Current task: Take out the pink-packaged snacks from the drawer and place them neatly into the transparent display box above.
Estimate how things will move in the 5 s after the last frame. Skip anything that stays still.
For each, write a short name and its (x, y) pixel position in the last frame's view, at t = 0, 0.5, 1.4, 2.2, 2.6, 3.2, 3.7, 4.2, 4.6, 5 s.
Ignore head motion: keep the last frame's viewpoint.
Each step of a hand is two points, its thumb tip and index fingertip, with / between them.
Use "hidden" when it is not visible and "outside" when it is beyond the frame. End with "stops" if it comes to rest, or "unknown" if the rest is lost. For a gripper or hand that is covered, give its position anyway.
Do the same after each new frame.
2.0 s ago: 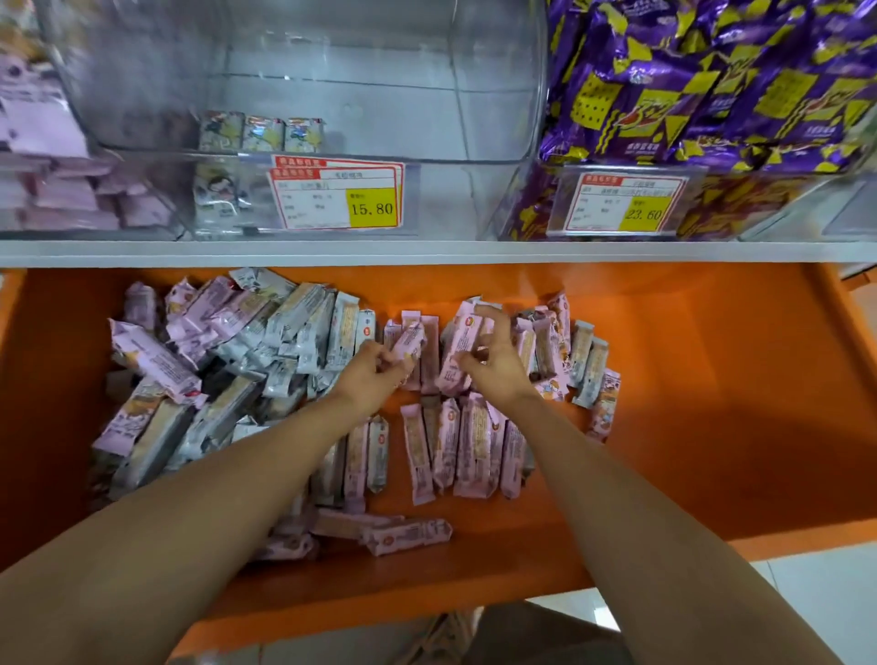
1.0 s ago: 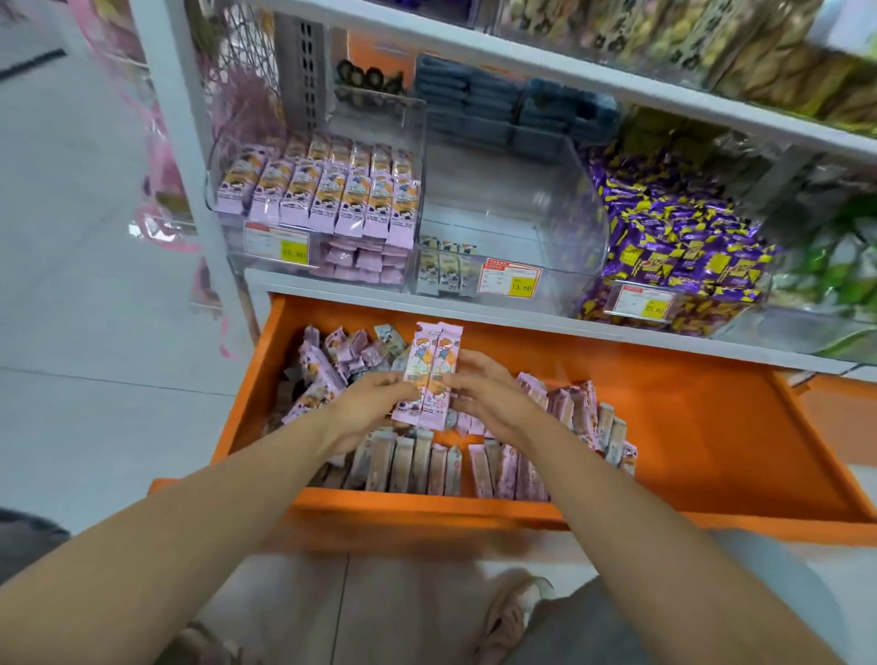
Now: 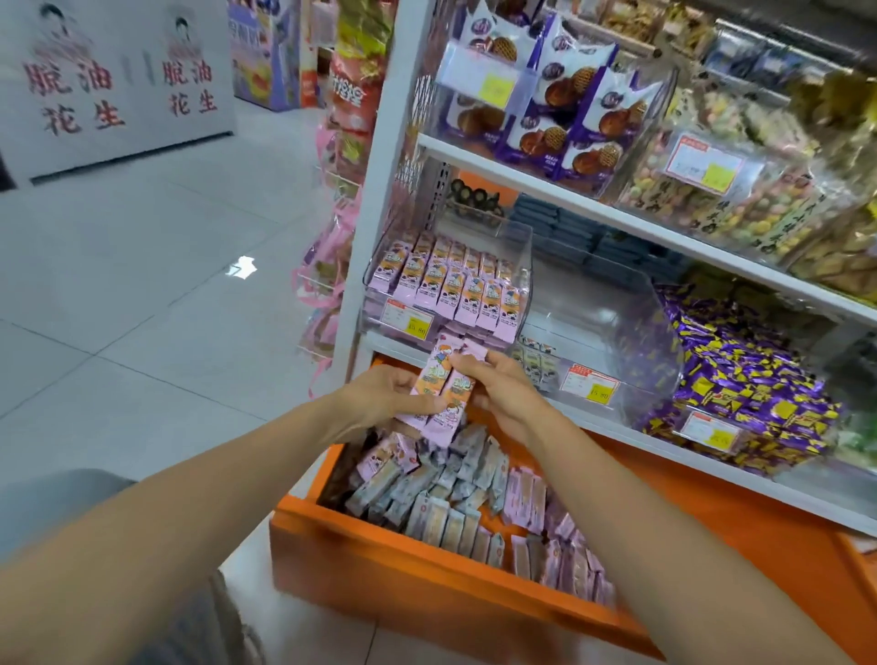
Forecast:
pink snack packet: (432, 377) (435, 281) (422, 229) (408, 234) stops
pink snack packet: (454, 394) (459, 300) (441, 238) (427, 242) stops
pink snack packet: (549, 572) (549, 572) (549, 572) (549, 572) (549, 572) (549, 572) (549, 572) (551, 577) (567, 546) (529, 496)
pink snack packet: (627, 559) (627, 559) (627, 559) (627, 559) (627, 559) (627, 559) (611, 557) (607, 550) (615, 534) (599, 498)
left hand: (450, 404)/(439, 403) (425, 293)/(423, 292) (408, 306)/(408, 282) (407, 307)/(409, 285) (419, 321)/(427, 294) (523, 489)/(525, 485) (545, 543)/(543, 547) (553, 567)/(548, 555) (571, 535)/(567, 538) (559, 476)/(522, 484)
right hand: (447, 362)/(451, 355) (456, 270)/(455, 268) (443, 210)/(445, 213) (422, 232)/(427, 231) (448, 243)/(444, 239) (581, 451)/(584, 466) (618, 563)/(613, 537) (612, 554)/(612, 538) (616, 543)/(621, 530) (605, 506)/(602, 490)

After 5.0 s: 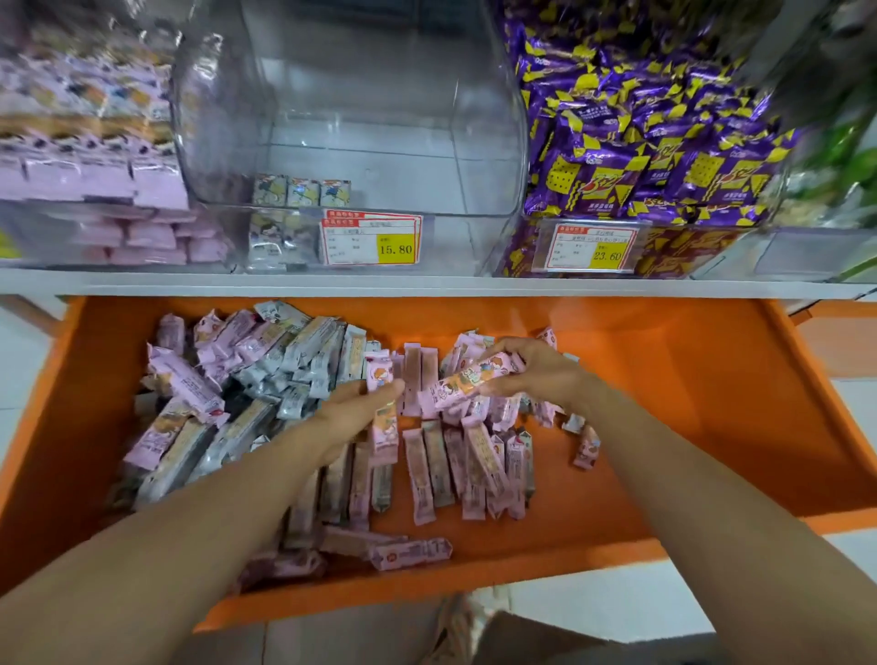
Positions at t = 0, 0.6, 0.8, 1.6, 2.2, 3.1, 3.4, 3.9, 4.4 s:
pink snack packet: (382, 406) (280, 422) (226, 419) (113, 414) outside outside (32, 311) outside outside
pink snack packet: (470, 380) (340, 406) (283, 413) (153, 408) outside (44, 306) (92, 293) outside outside
left hand: (410, 372)/(385, 384) (290, 408)/(299, 414) (242, 403)/(256, 386) (156, 386)/(186, 366) outside/(11, 352) (64, 277)/(87, 309) (94, 274)/(125, 296) outside outside
right hand: (478, 389)/(477, 364) (363, 387)/(356, 358) (307, 377)/(294, 347) (121, 351)/(166, 319) outside (66, 393)/(44, 289) (54, 383)/(94, 277) outside outside

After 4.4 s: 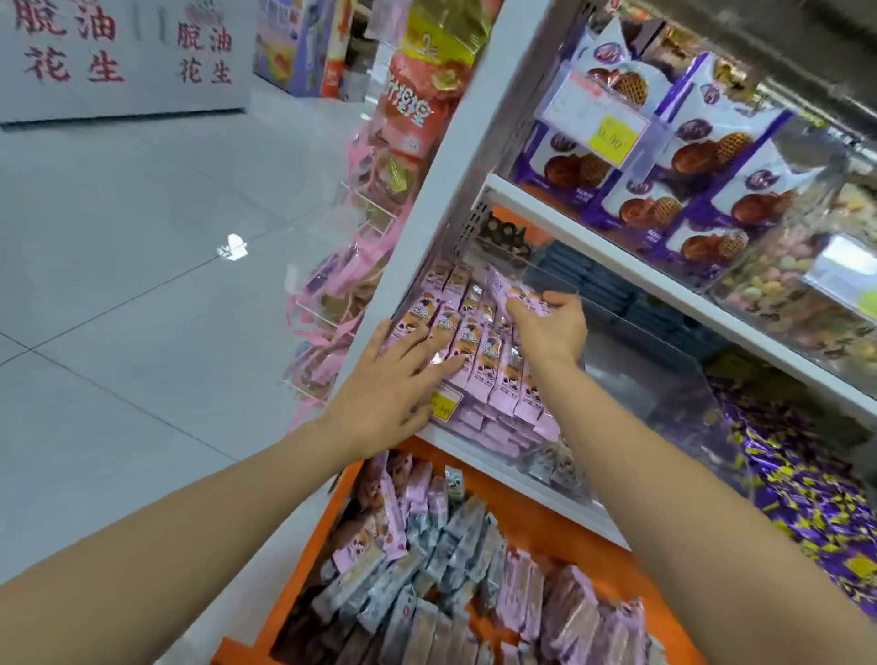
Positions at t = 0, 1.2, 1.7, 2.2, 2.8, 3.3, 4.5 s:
pink snack packet: (506, 298) (475, 290) stops
pink snack packet: (530, 302) (494, 298) stops
pink snack packet: outside outside outside outside outside (563, 635) (461, 545)
pink snack packet: outside outside outside outside outside (596, 647) (484, 548)
left hand: (425, 410)/(455, 357) (508, 465)/(511, 452) (544, 596)/(547, 598) outside/(520, 643) outside (558, 616)/(548, 585) (462, 530)/(471, 516)
right hand: (512, 295)/(545, 293) (560, 414)/(558, 427) (597, 611)/(601, 619) outside/(574, 645) outside/(587, 652) (601, 625)/(590, 600) (480, 524)/(481, 508)

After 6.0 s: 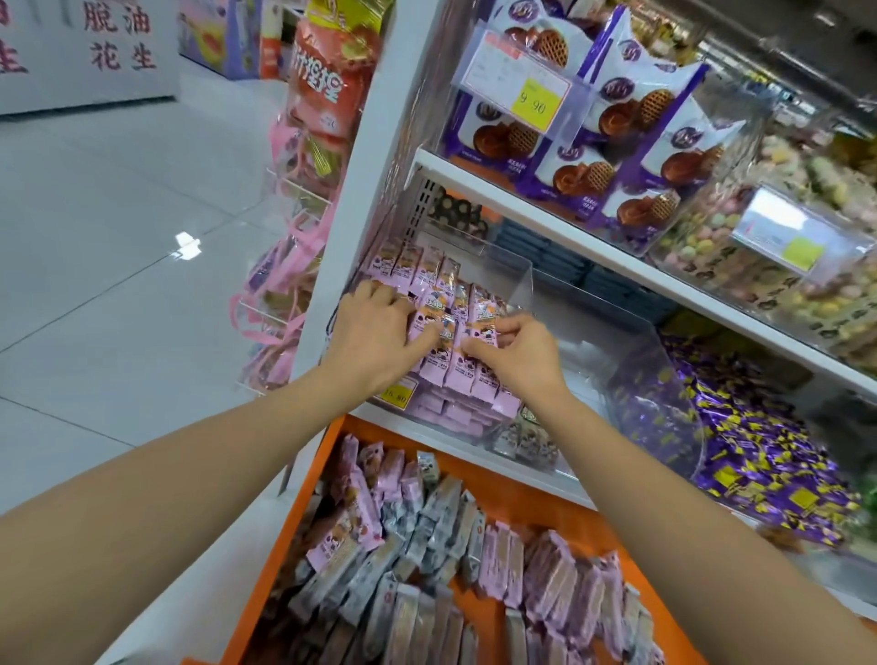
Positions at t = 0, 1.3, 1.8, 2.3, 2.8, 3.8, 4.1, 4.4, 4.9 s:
pink snack packet: (441, 322) (438, 300) (467, 293) stops
pink snack packet: (480, 329) (463, 300) (483, 299) (486, 302) stops
pink snack packet: hidden hidden hidden hidden hidden (551, 577) (565, 584) (570, 588) (570, 589)
left hand: (441, 319)/(407, 315) (410, 346)/(410, 300) (405, 352)/(408, 323) (415, 368)/(424, 347) (496, 526)/(493, 517) (479, 596)/(485, 554) (503, 594)/(518, 581) (508, 593)/(518, 558) (508, 603)/(508, 568)
right hand: (461, 334)/(492, 345) (441, 314)/(460, 302) (481, 298)/(492, 304) (482, 303)/(474, 297) (552, 525)/(553, 543) (555, 568)/(555, 552) (565, 573)/(569, 559) (572, 573)/(579, 554) (574, 570)/(578, 554)

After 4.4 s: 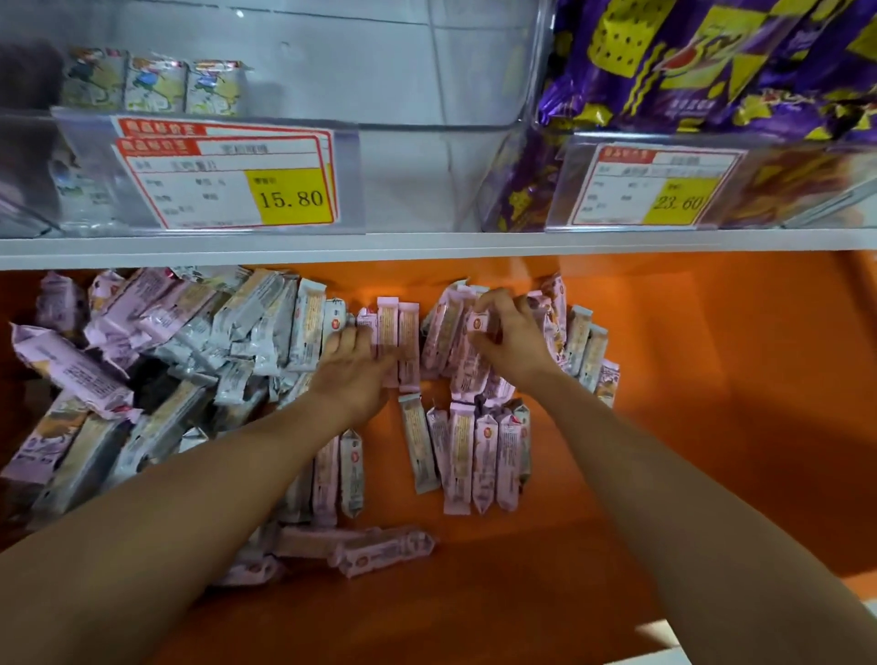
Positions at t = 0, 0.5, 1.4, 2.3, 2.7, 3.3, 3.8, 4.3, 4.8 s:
pink snack packet: (366, 336) (370, 351) (374, 433) (352, 384) (292, 366) (144, 418) (110, 409) (30, 450) (20, 434)
pink snack packet: (470, 354) (474, 353) (473, 358) (413, 376) (320, 371) (226, 382) (151, 412) (71, 457) (21, 471)
left hand: (392, 385)/(406, 338) (396, 394)/(396, 353) (379, 407)/(379, 377) (354, 352)/(346, 354) (260, 311)/(289, 348) (103, 363)/(171, 379) (24, 404)/(98, 355) outside/(61, 357) outside/(14, 374)
right hand: (475, 334)/(476, 310) (479, 329)/(481, 307) (474, 338)/(476, 316) (410, 364)/(411, 324) (318, 356)/(322, 326) (208, 364)/(229, 327) (135, 389)/(155, 342) (84, 395)/(77, 370) outside

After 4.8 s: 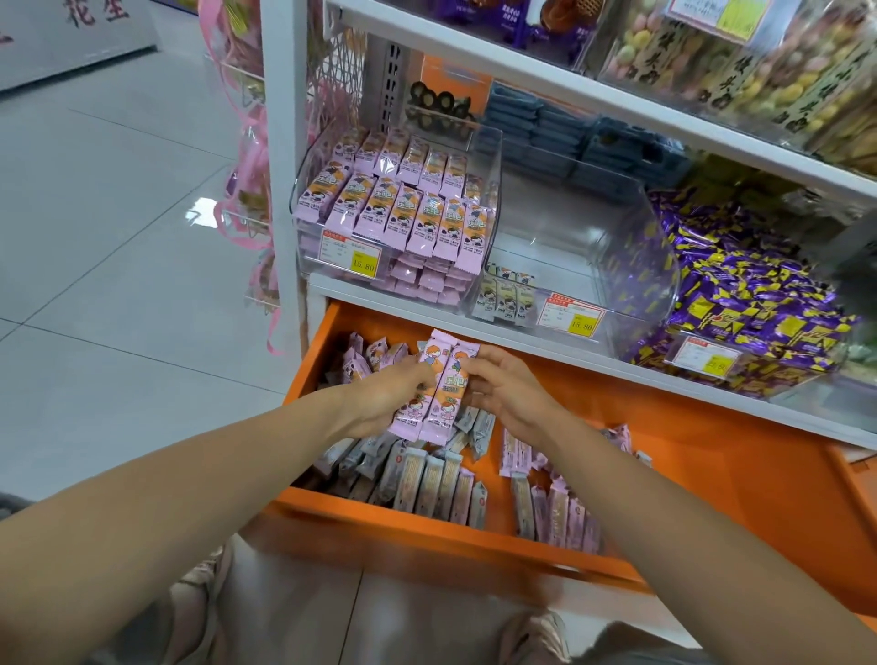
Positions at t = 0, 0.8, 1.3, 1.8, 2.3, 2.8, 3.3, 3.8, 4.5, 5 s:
pink snack packet: (422, 385) (401, 311) (412, 219) (351, 173) (325, 175) hidden hidden hidden (319, 166) hidden
pink snack packet: (449, 392) (434, 316) (443, 221) (383, 180) (354, 187) (436, 162) (479, 182) (471, 176) (477, 183) (477, 183)
left hand: (446, 378)/(433, 360) (430, 316)/(425, 313) (383, 217)/(381, 224) (323, 242)/(317, 192) (311, 227)/(311, 173) (335, 228)/(347, 184) (355, 232)/(369, 206) (354, 232)/(367, 212) (437, 402)/(443, 394) (486, 448)/(503, 424)
right hand: (457, 364)/(453, 361) (401, 359)/(437, 297) (415, 235)/(440, 203) (336, 177)/(368, 163) (322, 194)/(347, 162) (411, 170)/(430, 145) (475, 194)/(480, 182) (466, 186)/(460, 176) (508, 377)/(514, 390) (553, 449)/(567, 421)

